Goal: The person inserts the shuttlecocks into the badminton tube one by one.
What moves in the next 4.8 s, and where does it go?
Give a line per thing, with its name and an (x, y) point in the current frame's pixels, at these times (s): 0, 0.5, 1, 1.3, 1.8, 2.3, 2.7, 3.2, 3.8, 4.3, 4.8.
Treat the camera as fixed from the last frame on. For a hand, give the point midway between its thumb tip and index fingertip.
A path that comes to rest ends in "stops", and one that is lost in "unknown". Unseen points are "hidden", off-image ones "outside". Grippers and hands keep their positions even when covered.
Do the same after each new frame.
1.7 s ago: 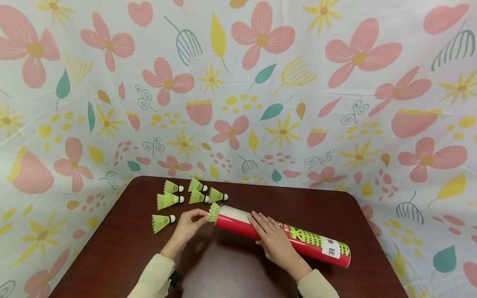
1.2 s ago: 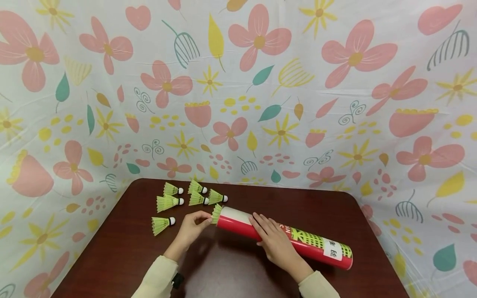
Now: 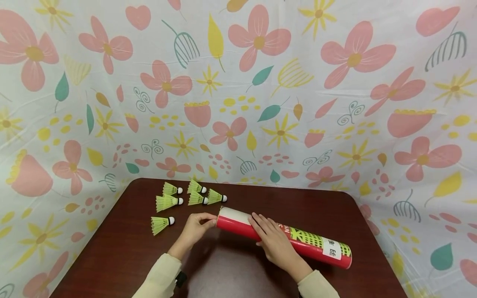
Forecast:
yellow shuttlecock: (162, 223) (162, 223) (162, 223) (162, 223) (162, 223) (165, 223) (165, 222) (166, 221) (175, 219) (190, 214) (204, 214)
left hand: (225, 221) (222, 220) (200, 211) (177, 209) (156, 217) (161, 224) (162, 227) (164, 228) (172, 225) (187, 219) (203, 218)

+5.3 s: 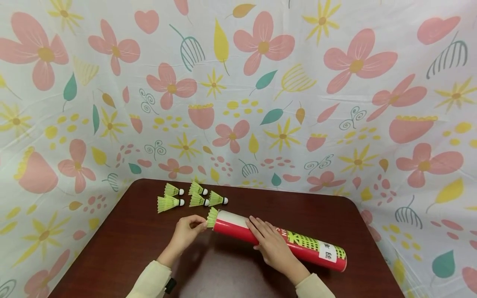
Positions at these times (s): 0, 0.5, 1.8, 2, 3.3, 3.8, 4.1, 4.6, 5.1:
left hand: (215, 225) (216, 225) (221, 227) (218, 222) (217, 201) (221, 207) (221, 208) (220, 207) (217, 204)

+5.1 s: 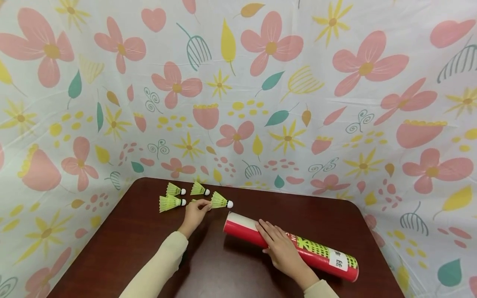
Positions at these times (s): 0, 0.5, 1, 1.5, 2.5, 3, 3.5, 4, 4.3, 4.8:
yellow shuttlecock: (221, 201) (217, 206) (221, 213) (224, 215) hidden hidden hidden hidden hidden hidden
yellow shuttlecock: (195, 203) (195, 203) (195, 203) (195, 203) (195, 203) (195, 203) (195, 203) (203, 208) stops
left hand: (220, 205) (215, 210) (222, 218) (226, 221) (232, 223) (230, 222) (211, 211) (201, 207) (202, 210) (201, 211)

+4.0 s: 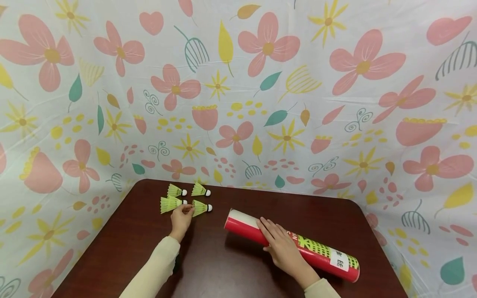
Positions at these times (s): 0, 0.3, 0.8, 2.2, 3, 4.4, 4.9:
yellow shuttlecock: (201, 208) (200, 208) (201, 210) (221, 215) (224, 218) hidden hidden
left hand: (201, 208) (202, 210) (202, 212) (222, 216) (229, 219) stops

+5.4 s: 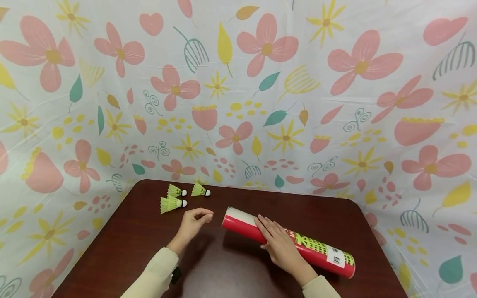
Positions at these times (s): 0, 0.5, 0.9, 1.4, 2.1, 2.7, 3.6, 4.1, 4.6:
yellow shuttlecock: (168, 204) (168, 204) (168, 204) (168, 204) (163, 207) (157, 207) (177, 198) (195, 204) (212, 211)
left hand: (220, 215) (180, 201) (167, 205) (169, 210) (164, 211) (157, 214) (176, 205) (194, 211) (212, 217)

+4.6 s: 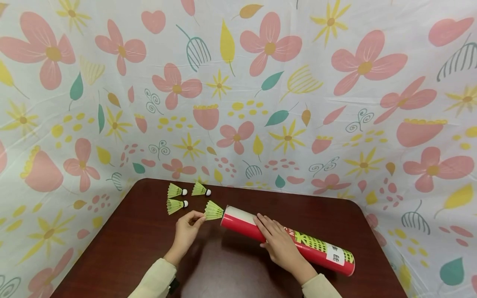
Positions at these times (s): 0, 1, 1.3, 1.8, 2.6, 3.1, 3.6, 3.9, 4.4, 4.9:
left hand: (213, 217) (223, 218) (224, 219) (226, 221) (228, 226) (226, 225) (215, 219) (200, 210) (177, 204) (181, 207)

